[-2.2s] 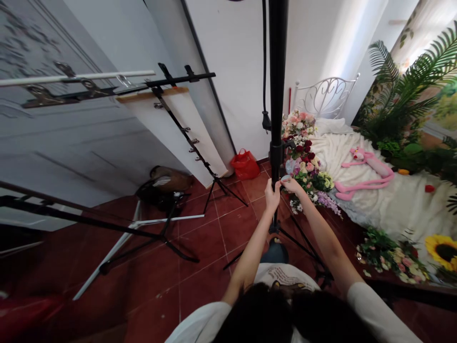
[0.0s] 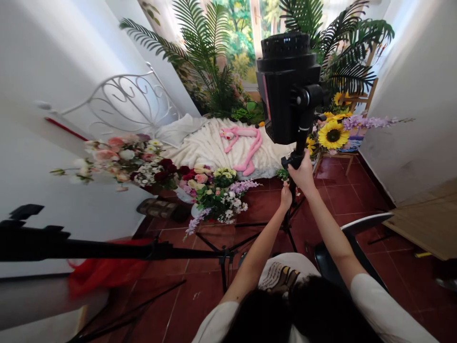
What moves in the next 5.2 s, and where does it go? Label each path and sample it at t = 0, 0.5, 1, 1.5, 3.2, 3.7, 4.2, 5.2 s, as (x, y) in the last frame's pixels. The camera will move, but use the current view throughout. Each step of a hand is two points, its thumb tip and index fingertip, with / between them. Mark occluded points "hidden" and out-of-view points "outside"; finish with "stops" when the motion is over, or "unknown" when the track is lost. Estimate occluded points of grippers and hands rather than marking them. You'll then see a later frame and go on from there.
black dome lamp on a telescopic stand: (32, 244) (32, 244) (32, 244) (32, 244) outside outside outside outside
black LED studio light on a telescopic stand: (289, 91) (290, 142) (291, 140) (290, 139) (273, 165) stops
left hand: (286, 179)/(297, 187) (287, 185)/(291, 192) (289, 188)/(292, 194) (289, 188)/(290, 195) (96, 258)/(138, 245) (95, 259)/(138, 248) (97, 257)/(139, 248) (91, 262)/(138, 245)
right hand: (286, 160)/(297, 146) (286, 184)/(293, 175) (297, 203)/(298, 204) (296, 204)/(297, 212) (123, 249)/(126, 242) (121, 242)/(129, 236) (118, 257)/(126, 246) outside

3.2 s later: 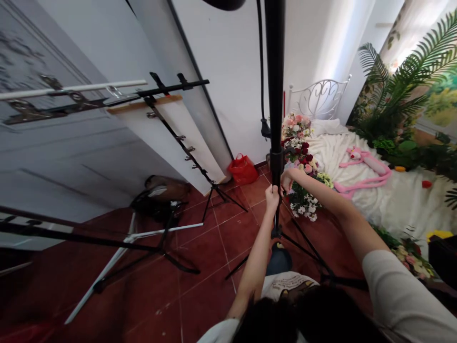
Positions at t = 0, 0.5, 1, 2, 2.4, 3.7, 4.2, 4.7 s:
black dome lamp on a telescopic stand: (276, 110) (275, 112) (274, 112) (275, 111) (275, 130) (277, 126) (278, 152) (278, 175)
right hand: (272, 183)/(275, 181) (273, 179)/(276, 179) (268, 186)/(272, 182) (263, 157)/(268, 154) (269, 185)/(273, 185) (285, 189)/(281, 190) unknown

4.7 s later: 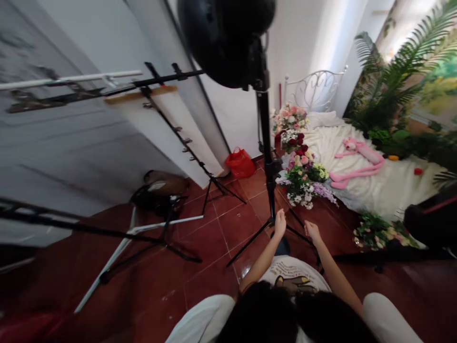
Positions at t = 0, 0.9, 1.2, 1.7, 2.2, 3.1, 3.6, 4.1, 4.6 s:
black LED studio light on a telescopic stand: (433, 219) outside outside outside outside outside outside outside outside
left hand: (283, 208)/(285, 209) (397, 245)/(397, 259) (398, 248)/(396, 259) unknown
right hand: (304, 217)/(306, 227) (385, 270)/(379, 283) (380, 266)/(382, 280) (388, 260)/(401, 260) (415, 239)/(426, 240) (380, 271)/(380, 280) (380, 269)/(380, 283) (374, 267)/(379, 281) (346, 242)/(351, 253)

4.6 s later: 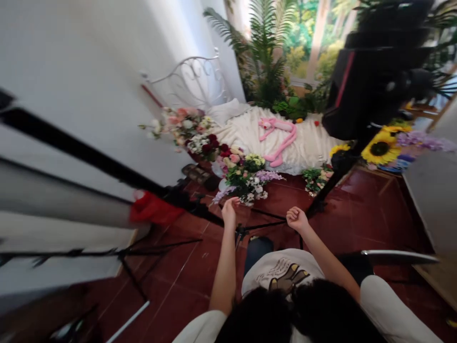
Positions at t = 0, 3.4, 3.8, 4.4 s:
black dome lamp on a telescopic stand: (114, 170) outside outside (165, 174)
left hand: (231, 200)/(238, 199) (167, 206)/(193, 199) (167, 206)/(190, 200) (237, 217)/(237, 213)
right hand: (292, 209)/(299, 213) (192, 192)/(195, 191) (193, 195)/(196, 195) (268, 209)/(269, 211)

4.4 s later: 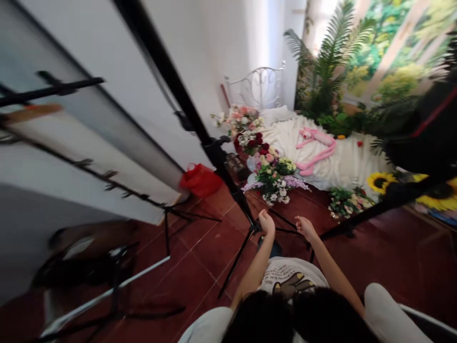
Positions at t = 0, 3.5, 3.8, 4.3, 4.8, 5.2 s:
black dome lamp on a telescopic stand: (189, 110) (189, 110) (189, 110) (189, 110) (204, 100) (204, 101)
black LED studio light on a telescopic stand: (425, 119) (397, 170) (365, 185) stops
left hand: (264, 213)/(265, 209) (349, 216)/(349, 220) (307, 208)/(310, 214) (224, 198)/(232, 197) (233, 188)/(234, 183) (233, 188)/(233, 184)
right hand: (296, 215)/(296, 218) (342, 237)/(348, 237) (325, 228)/(329, 228) (262, 191)/(261, 191) unknown

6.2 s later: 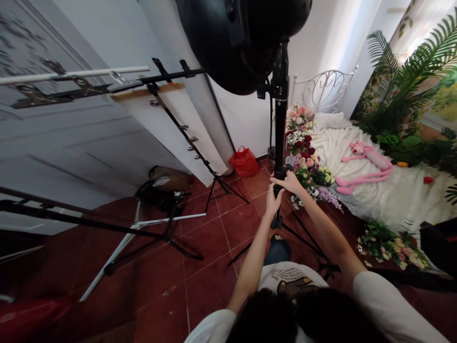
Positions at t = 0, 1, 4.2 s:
black dome lamp on a telescopic stand: (281, 114) (281, 120) (310, 172)
black LED studio light on a telescopic stand: (440, 246) (440, 246) outside
left hand: (283, 190)/(278, 183) (283, 189)/(278, 182) (408, 263)/(408, 281)
right hand: (274, 179)/(276, 175) (286, 180)/(287, 182) (401, 293)/(400, 307)

